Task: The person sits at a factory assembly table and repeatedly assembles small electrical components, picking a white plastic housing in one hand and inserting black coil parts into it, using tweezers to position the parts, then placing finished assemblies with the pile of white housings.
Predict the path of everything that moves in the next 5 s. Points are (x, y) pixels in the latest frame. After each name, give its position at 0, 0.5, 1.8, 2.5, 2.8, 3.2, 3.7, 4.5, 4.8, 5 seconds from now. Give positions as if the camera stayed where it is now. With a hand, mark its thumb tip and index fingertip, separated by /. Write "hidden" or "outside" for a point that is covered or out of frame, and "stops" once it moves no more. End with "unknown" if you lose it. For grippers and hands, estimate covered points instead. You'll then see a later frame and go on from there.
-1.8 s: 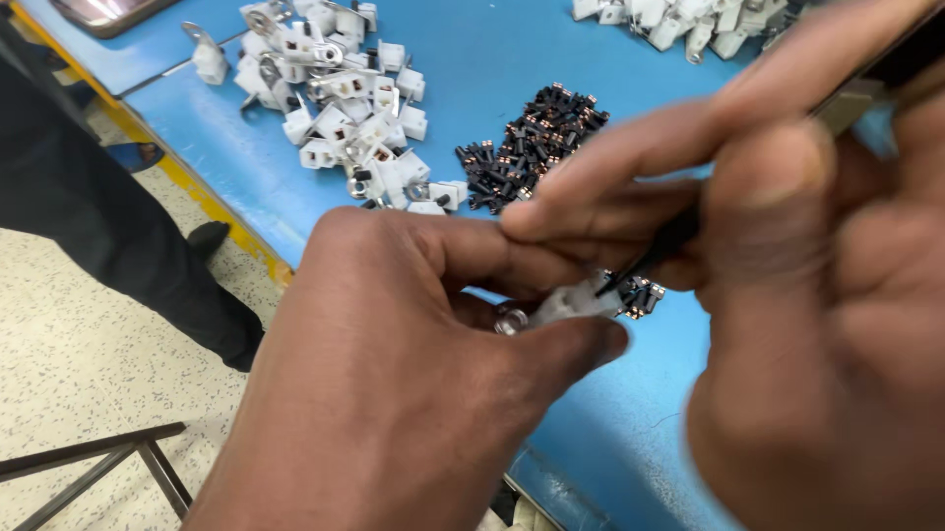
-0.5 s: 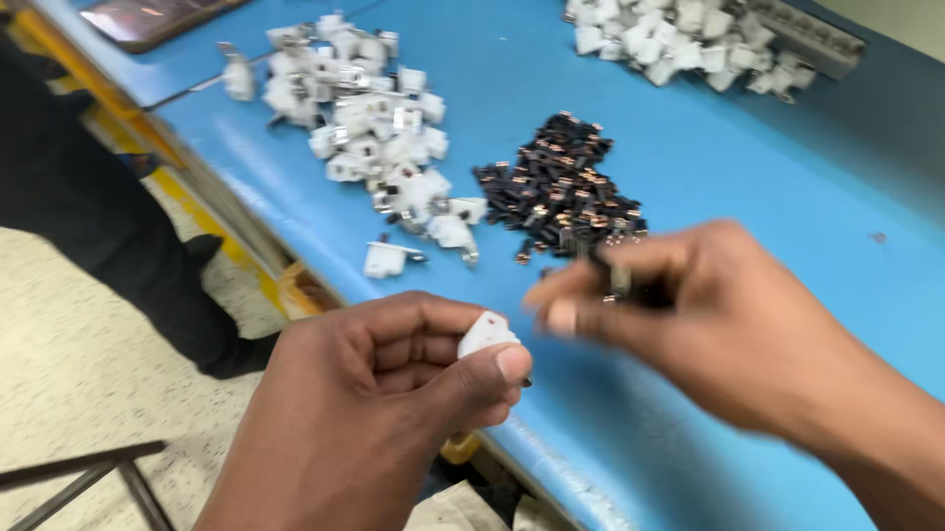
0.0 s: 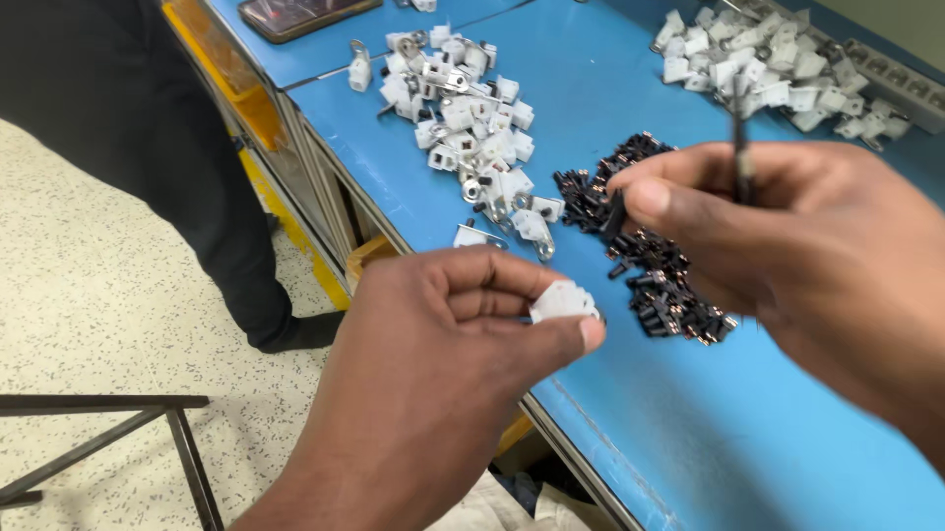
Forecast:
black metal tweezers: (741, 162) (686, 306) hidden (725, 325) (763, 331) (785, 329) (766, 325) (930, 228) outside outside
white plastic housing with metal tab: (564, 305) (595, 338) hidden (426, 192) stops
white plastic housing with metal tab: hidden hidden (799, 116) (574, 375) (601, 389) (629, 384) (633, 386) (662, 356) (697, 354) (719, 352)
small black part with copper contacts: (614, 215) (604, 333) hidden hidden hidden hidden hidden hidden hidden hidden
small black part with copper contacts: hidden hidden hidden (658, 339) (673, 337) (652, 384) (665, 375) (693, 356) (730, 348) hidden
left hand: (594, 331)/(574, 324) (629, 362)/(616, 351) (541, 168)/(538, 128) (607, 399)/(579, 402) (625, 418)/(603, 413) (662, 410)/(657, 365) (688, 411)/(672, 380) (704, 394)/(671, 377) (735, 387)/(700, 368) (753, 379)/(731, 360)
right hand: (638, 203)/(629, 201) (647, 308)/(641, 280) (811, 112)/(831, 118) (676, 360)/(697, 346) (685, 350)/(704, 345) (707, 418)/(734, 393) (695, 417)/(746, 402) (944, 202)/(913, 187) (936, 221)/(901, 206) (919, 182)/(872, 203)

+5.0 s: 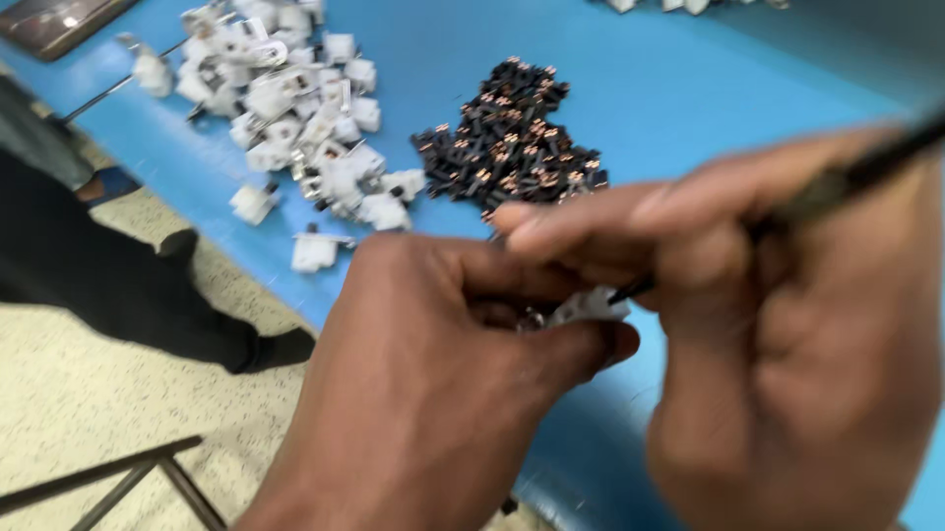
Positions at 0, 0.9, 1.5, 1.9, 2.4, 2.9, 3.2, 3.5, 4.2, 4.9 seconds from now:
black metal tweezers: (797, 209) (745, 92) (458, 139) (611, 165) (630, 186) (661, 172) (637, 229) (629, 247) (620, 268) (626, 286)
white plastic housing with metal tab: hidden (649, 143) (408, 358) (427, 269) (476, 277) (521, 281) (305, 124) hidden hidden hidden
white plastic housing with metal tab: hidden hidden hidden hidden hidden hidden hidden hidden (454, 411) (471, 365)
small black part with copper contacts: hidden hidden hidden (470, 236) (500, 262) hidden hidden hidden hidden hidden
small black part with copper contacts: hidden hidden hidden hidden hidden hidden hidden hidden (546, 279) (556, 297)
left hand: (617, 335)/(605, 312) (491, 247)/(471, 181) (425, 387)/(413, 356) (453, 285)/(432, 264) (513, 299)/(501, 262) (541, 304)/(557, 280) (348, 158)/(335, 129) (332, 129)/(303, 71) (445, 367)/(452, 395) (493, 391)/(480, 366)
right hand: (644, 86)/(634, 118) (703, 162)/(696, 164) (456, 192)/(465, 166) (496, 203)/(507, 208) (573, 107)/(538, 126) (496, 81)/(490, 82) (667, 8)/(684, 5) (660, 4)/(698, 0) (580, 308)/(594, 283) (566, 310)/(567, 282)

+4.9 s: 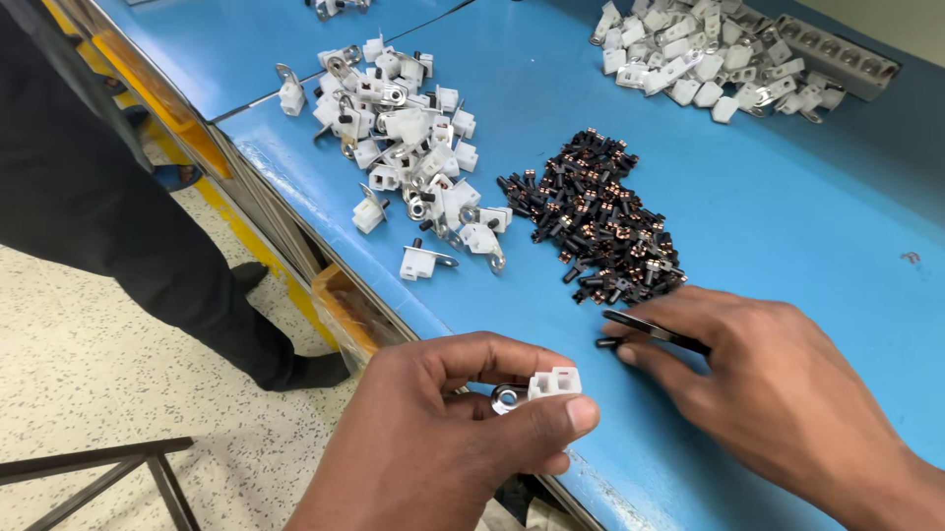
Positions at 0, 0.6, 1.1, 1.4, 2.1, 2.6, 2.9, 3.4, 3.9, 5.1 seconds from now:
black metal tweezers: (679, 339) (678, 363) (709, 338) (699, 307) (765, 260) (853, 215) (863, 215) (853, 190) (803, 187) (778, 374)
white plastic housing with metal tab: (548, 386) (566, 371) (568, 383) (562, 379) (581, 338) (626, 359) (639, 352) (552, 285) hidden hidden
white plastic housing with metal tab: hidden hidden hidden hidden hidden hidden hidden hidden (746, 165) (585, 355)
small black part with copper contacts: (608, 342) (612, 357) (614, 382) (604, 368) (629, 357) (648, 348) (666, 345) hidden hidden hidden
left hand: (575, 410)/(549, 390) (603, 400)/(584, 390) (603, 412)/(584, 381) (600, 414)/(580, 394) (629, 360)/(605, 329) (671, 394)/(629, 364) (677, 389)/(641, 365) (571, 311)/(562, 287) (509, 215)/(520, 178) (637, 388)/(601, 365)
right hand: (622, 353)/(622, 330) (632, 375)/(629, 353) (602, 415)/(630, 377) (621, 416)/(621, 367) (680, 314)/(672, 310) (891, 179)/(842, 182) (892, 182)/(850, 170) (850, 144)/(844, 139) (771, 189)/(760, 194) (657, 370)/(646, 344)

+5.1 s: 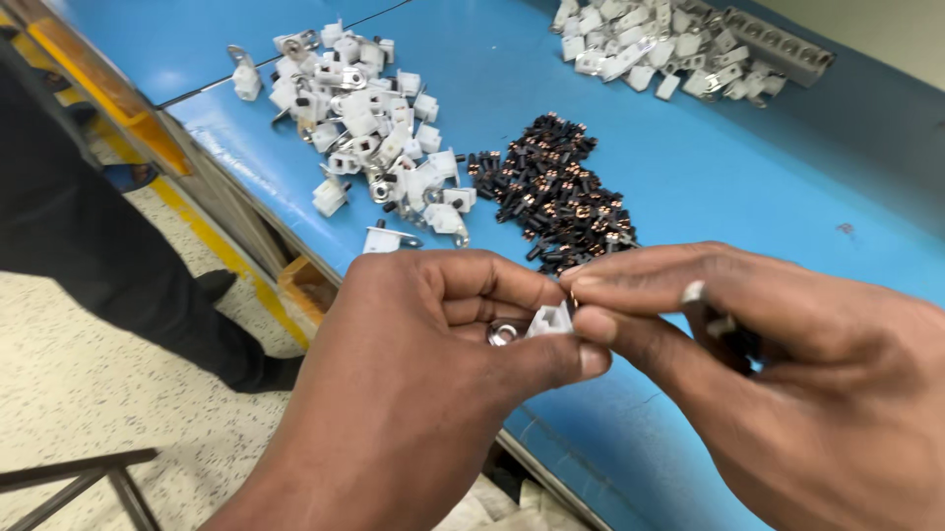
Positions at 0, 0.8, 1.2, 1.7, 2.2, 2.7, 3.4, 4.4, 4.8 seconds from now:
black metal tweezers: (723, 327) (765, 193) (715, 138) (713, 180) (512, 107) (483, 118) (658, 255) (670, 240) (662, 228)
white plastic housing with metal tab: (545, 323) (579, 316) (470, 218) hidden hidden hidden hidden hidden hidden
white plastic housing with metal tab: hidden hidden hidden (656, 158) (462, 330) (445, 347) (504, 288) stops
left hand: (594, 350)/(562, 333) (589, 354)/(566, 326) (474, 253)/(468, 248) (487, 208)/(467, 179) (474, 352)/(458, 347) (468, 362)/(447, 357) (525, 310)/(514, 296) (532, 305)/(526, 281) (533, 307)/(531, 283)
right hand: (614, 333)/(603, 309) (715, 163)/(682, 157) (685, 148)/(687, 149) (675, 181)/(664, 186) (483, 153)/(498, 139) (483, 176)/(491, 150) (579, 303)/(586, 276) (610, 303)/(614, 278) (603, 313)/(609, 267)

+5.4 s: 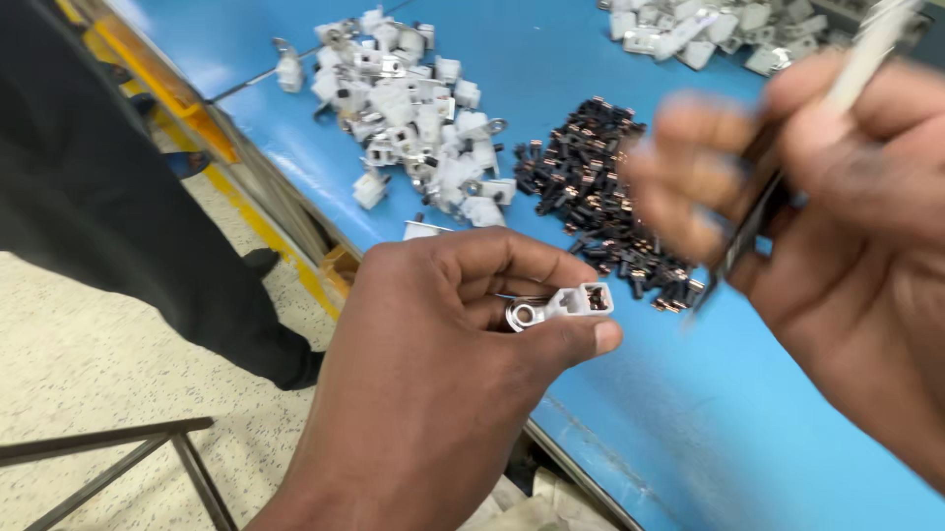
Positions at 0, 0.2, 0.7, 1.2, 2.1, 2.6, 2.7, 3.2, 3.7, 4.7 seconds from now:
black metal tweezers: (790, 162) (805, 143) (854, 208) (703, 194) (545, 243) (459, 181) (452, 142) (584, 98) (777, 32) (746, 193)
white plastic housing with metal tab: (571, 304) (599, 300) (602, 299) (569, 296) (459, 246) hidden hidden hidden hidden hidden
white plastic housing with metal tab: hidden hidden hidden hidden hidden hidden hidden hidden (655, 43) (513, 256)
pile of white housings: (411, 115) (411, 115) (411, 115) (411, 115) (411, 115) (409, 71) (406, 46) stops
small black part with copper contacts: (596, 298) (626, 294) hidden hidden hidden hidden hidden hidden hidden hidden
left hand: (615, 329)/(579, 300) (620, 345)/(589, 312) (631, 318)/(620, 286) (593, 315)/(587, 291) (499, 276)/(416, 148) (438, 142)/(402, 30) (434, 115)/(401, 13) (452, 127)/(388, 28) (612, 178)/(575, 131) (550, 283)/(522, 283)
right hand: (799, 115)/(750, 112) (838, 109)/(797, 97) (710, 48)/(674, 82) (677, 170)/(654, 159) (522, 269)/(513, 228) (430, 133)/(429, 130) (427, 99)/(418, 100) (557, 41)/(546, 10) (676, 52)/(680, 47) (610, 212)/(618, 217)

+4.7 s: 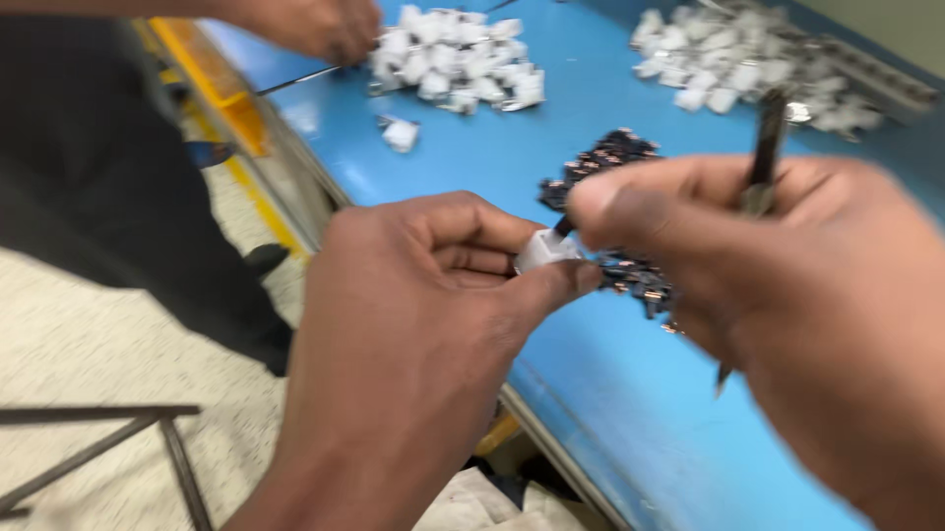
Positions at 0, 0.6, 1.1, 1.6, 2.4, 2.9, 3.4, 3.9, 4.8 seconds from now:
black metal tweezers: (753, 221) (761, 151) (765, 151) (718, 79) (592, 179) (569, 171) (676, 216) (689, 237) (742, 83)
white plastic housing with metal tab: (545, 252) (590, 300) (597, 293) (471, 196) (456, 161) stops
white plastic housing with metal tab: hidden hidden hidden hidden (479, 296) (476, 321) (542, 228) (542, 247) (515, 235)
small black part with copper contacts: (564, 226) (588, 293) (601, 284) hidden hidden hidden hidden hidden hidden
small black part with copper contacts: hidden hidden hidden hidden hidden (546, 201) (545, 216) (544, 242) hidden
left hand: (573, 282)/(545, 281) (621, 329)/(591, 328) (622, 334)/(590, 323) (491, 215)/(474, 210) (502, 308)/(486, 301) (510, 340)/(493, 321) (578, 233)/(565, 235) (580, 271)/(553, 264) (527, 257)/(508, 266)
right hand: (630, 227)/(635, 234) (807, 58)/(756, 75) (834, 38)/(733, 54) (686, 97)/(690, 86) (553, 213)/(563, 203) (556, 216)/(564, 203) (576, 197)/(590, 200) (670, 166)/(626, 172) (712, 86)/(694, 83)

